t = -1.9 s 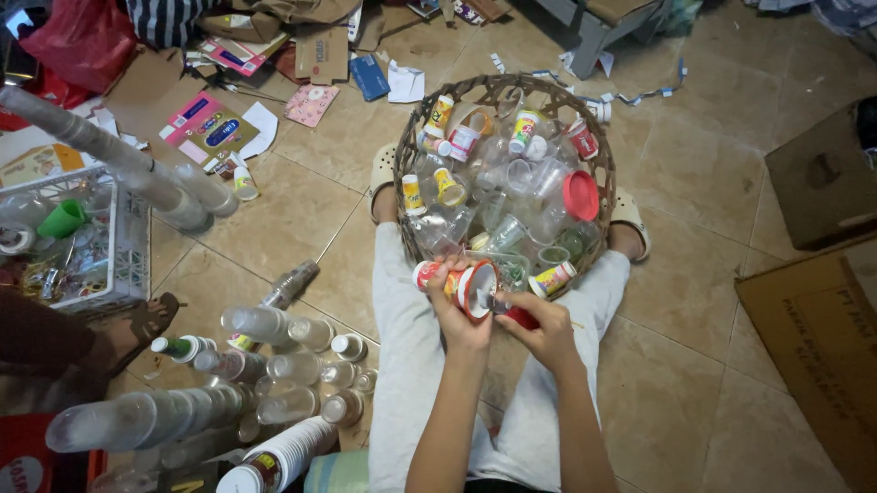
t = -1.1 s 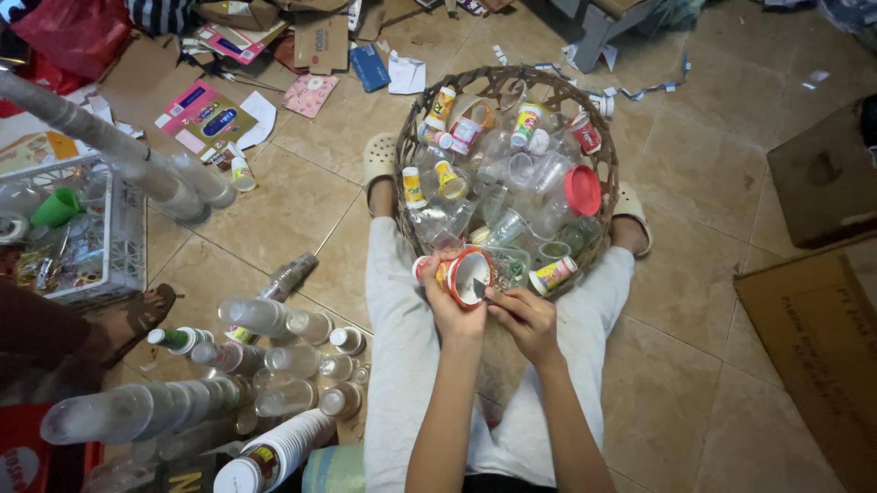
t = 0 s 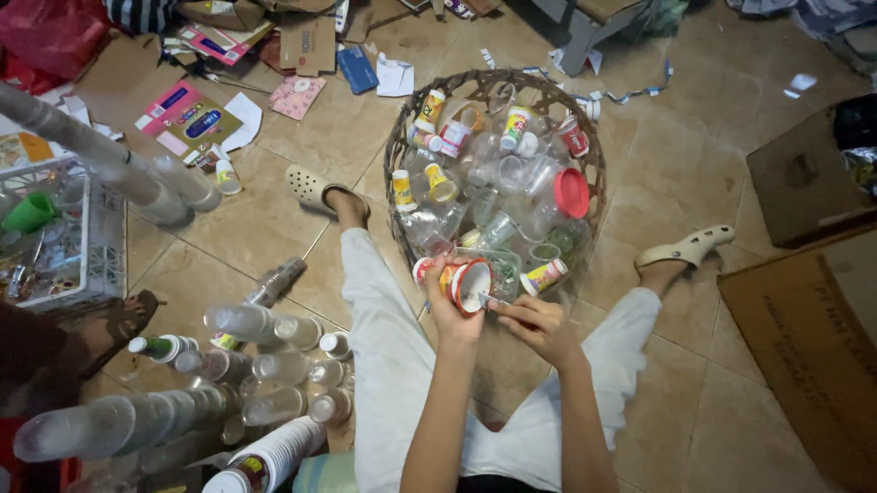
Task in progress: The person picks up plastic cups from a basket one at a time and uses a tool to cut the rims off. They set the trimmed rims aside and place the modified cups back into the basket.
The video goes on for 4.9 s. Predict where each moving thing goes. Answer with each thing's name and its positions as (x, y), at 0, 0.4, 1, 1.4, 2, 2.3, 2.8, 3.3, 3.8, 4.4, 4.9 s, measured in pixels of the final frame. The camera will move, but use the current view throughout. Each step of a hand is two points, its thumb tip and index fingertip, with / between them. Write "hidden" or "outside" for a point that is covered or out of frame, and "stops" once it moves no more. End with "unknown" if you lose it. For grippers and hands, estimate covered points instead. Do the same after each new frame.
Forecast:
red and white printed plastic cup: (456, 281) (475, 281) (477, 265) (457, 274) (474, 278) (458, 282) (475, 286) (443, 272) (441, 270) (464, 270) (476, 267)
red utility knife: (518, 316) (536, 309) (536, 314) (515, 316) (526, 310) (514, 316) (535, 304) (532, 292) (518, 280) (526, 304) (525, 308)
left hand: (442, 259)/(442, 263) (463, 255)/(469, 259) (461, 248)/(481, 240) (437, 253)/(447, 251) (462, 256)/(466, 258) (431, 261)/(444, 265) (469, 263)/(470, 268) (429, 256)/(433, 261) (423, 253)/(429, 254) (445, 256)/(451, 254) (463, 255)/(464, 251)
right hand: (501, 317)/(498, 312) (513, 311)/(508, 301) (514, 310)/(509, 297) (492, 313)/(489, 304) (502, 304)/(499, 296) (492, 309)/(490, 303) (508, 299)/(507, 293) (516, 290)/(515, 277) (499, 282)/(513, 275) (495, 292)/(501, 272) (510, 280)/(513, 283)

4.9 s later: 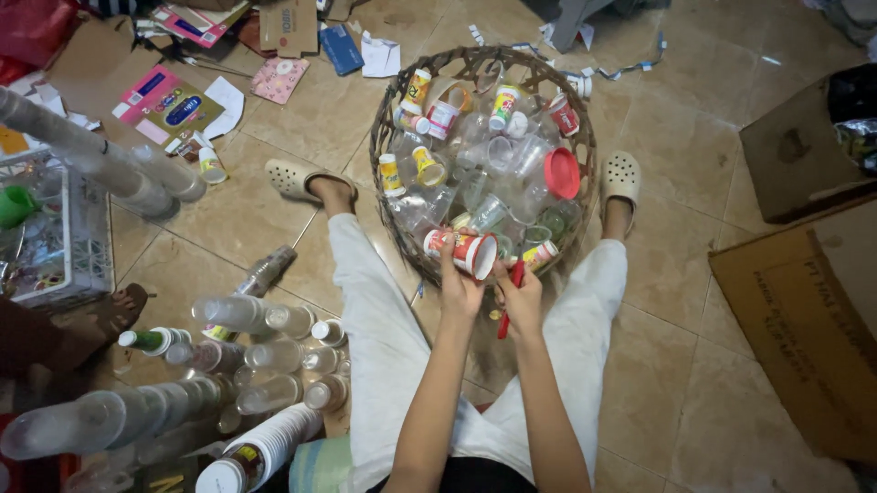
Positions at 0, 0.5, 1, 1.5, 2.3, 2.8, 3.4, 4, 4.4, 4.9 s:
red and white printed plastic cup: (462, 251) (453, 256) (453, 260) (420, 268) (482, 255) (462, 252) (438, 273) (427, 274) (432, 275) (446, 284)
red utility knife: (513, 290) (531, 281) (545, 231) (500, 285) (547, 313) (530, 290) (506, 319) (495, 313) (501, 313) (513, 314)
left hand: (448, 238)/(450, 234) (432, 240)/(440, 235) (454, 254)/(447, 237) (425, 257)/(397, 246) (514, 247)/(460, 229) (484, 270)/(447, 251) (459, 268)/(419, 250) (443, 267)/(401, 257) (449, 268)/(411, 255) (465, 276)/(425, 257)
right hand: (496, 263)/(500, 265) (513, 260)/(519, 257) (527, 212)/(532, 208) (470, 285)/(476, 264) (515, 296)/(530, 278) (518, 294)/(521, 259) (487, 324)/(480, 307) (479, 321)/(500, 279) (481, 320)/(488, 290) (495, 315)/(502, 304)

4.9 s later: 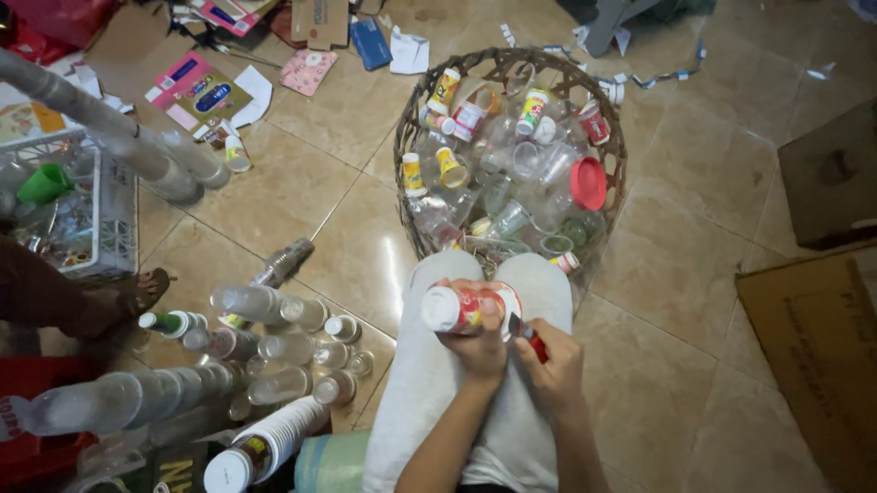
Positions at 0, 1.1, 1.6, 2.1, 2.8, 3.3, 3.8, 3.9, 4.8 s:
red and white printed plastic cup: (467, 310) (461, 322) (458, 323) (468, 311) (456, 316) (473, 325) (465, 326) (458, 320) (467, 287)
left hand: (488, 303)/(447, 279) (485, 315)/(445, 281) (492, 329)/(444, 292) (505, 309)/(458, 278) (473, 307)/(425, 278) (497, 313)/(444, 300) (493, 312)/(430, 307) (486, 307)/(426, 301) (497, 275)/(452, 265)
right hand: (517, 344)/(524, 332) (520, 349)/(524, 350) (512, 359)/(516, 357) (520, 356)/(525, 355) (513, 354)/(516, 340) (519, 348)/(523, 336) (507, 341)/(508, 344) (507, 340)/(509, 346) (520, 325)/(515, 323)

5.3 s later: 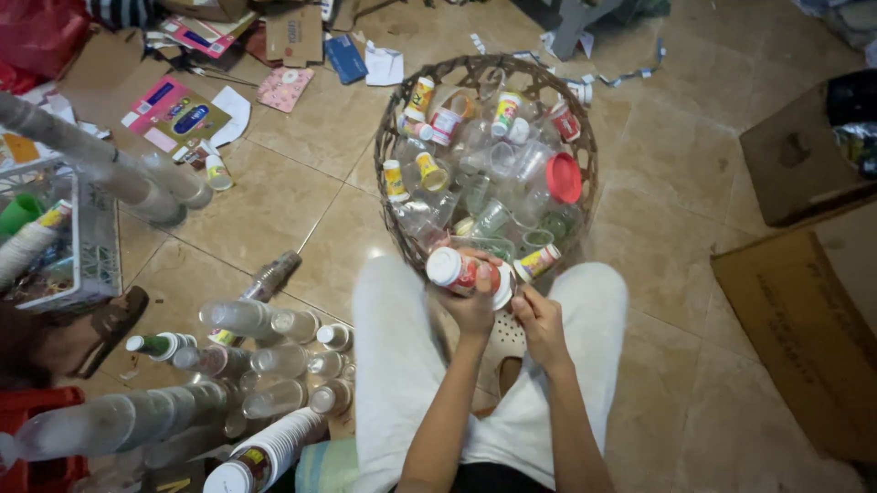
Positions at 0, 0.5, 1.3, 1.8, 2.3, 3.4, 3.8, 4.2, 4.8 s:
red and white printed plastic cup: (467, 275) (458, 273) (452, 262) (458, 263) (460, 268) (463, 271) (458, 269) (448, 263) (434, 262)
red utility knife: (526, 304) (518, 304) (520, 307) (515, 294) (517, 303) (518, 299) (516, 298) (523, 306) (505, 265)
left hand: (486, 259)/(463, 253) (485, 262)/(440, 244) (471, 243)/(441, 247) (482, 243)/(452, 247) (483, 249)/(456, 252) (488, 258)/(454, 246) (481, 256)/(448, 249) (468, 251)/(444, 245) (449, 251)/(423, 235)
right hand: (514, 300)/(509, 309) (507, 300)/(507, 317) (502, 299)/(503, 303) (503, 293)/(498, 299) (505, 294)/(506, 311) (504, 273)/(500, 276) (497, 280)/(499, 280) (510, 288)/(506, 298) (489, 265)/(505, 263)

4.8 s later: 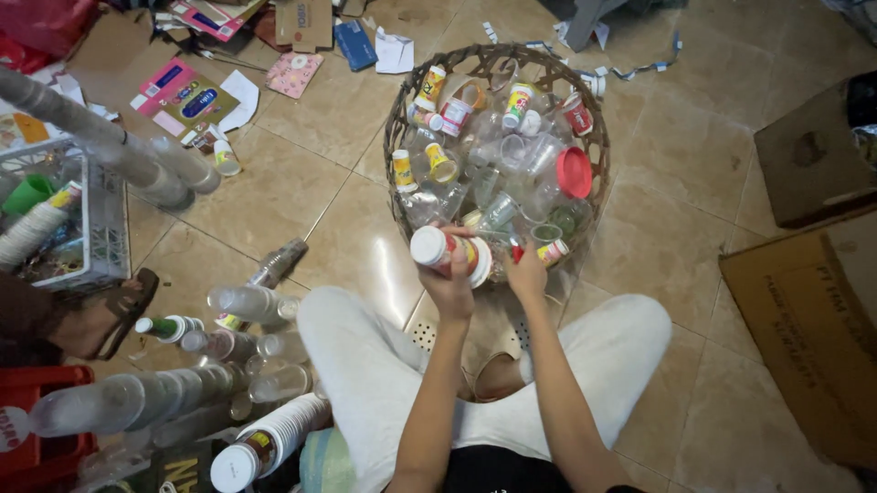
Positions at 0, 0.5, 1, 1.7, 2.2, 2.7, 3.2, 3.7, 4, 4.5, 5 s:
red and white printed plastic cup: (449, 253) (444, 262) (458, 279) (470, 290) (475, 292) (477, 289) (466, 283) (462, 292) (457, 281) (468, 283) (465, 281)
red utility knife: (518, 256) (526, 318) (531, 318) (546, 323) (554, 328) (554, 327) (546, 323) (538, 329) (537, 328) (540, 311) (542, 318)
left hand: (466, 243)/(438, 225) (481, 248)/(431, 241) (492, 258)/(439, 253) (504, 275)/(454, 262) (513, 284)/(461, 263) (513, 291)/(466, 263) (484, 272)/(439, 261) (487, 286)/(440, 268) (473, 268)/(434, 268) (486, 265)/(449, 260) (494, 270)/(459, 264)
right hand: (501, 256)/(517, 254) (505, 309)/(504, 301) (510, 312)/(507, 310) (524, 312)/(524, 320) (533, 316)/(535, 321) (532, 318)/(530, 319) (519, 310)/(521, 317) (510, 316)/(513, 323) (511, 317)/(513, 322) (515, 307)/(515, 305) (519, 304)/(522, 311)

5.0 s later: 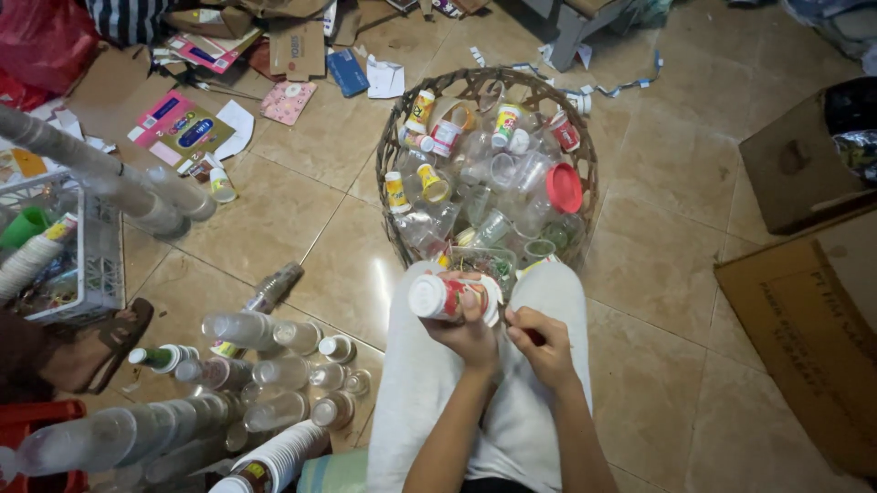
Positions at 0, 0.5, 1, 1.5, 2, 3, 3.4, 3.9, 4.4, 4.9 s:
red and white printed plastic cup: (454, 299) (458, 284) (450, 271) (455, 206) (442, 209) (436, 228) (446, 213) (444, 211) (447, 225) (440, 234)
red utility knife: (532, 333) (521, 312) (507, 326) (535, 279) (522, 292) (491, 297) (501, 343) (509, 271) (508, 261) (504, 263)
left hand: (480, 287)/(447, 283) (472, 271)/(447, 269) (455, 260)/(439, 255) (460, 198)/(455, 195) (445, 201)/(448, 201) (464, 229)/(423, 208) (474, 215)/(427, 194) (465, 206)/(442, 196) (469, 212)/(439, 209) (464, 214)/(431, 218)
right hand: (508, 320)/(511, 327) (513, 308)/(510, 289) (503, 292)/(500, 279) (524, 240)/(521, 227) (519, 245)/(514, 242) (479, 288)/(487, 289) (474, 294)/(479, 300) (511, 244)/(504, 265) (481, 255)/(497, 258) (476, 256)/(497, 265)

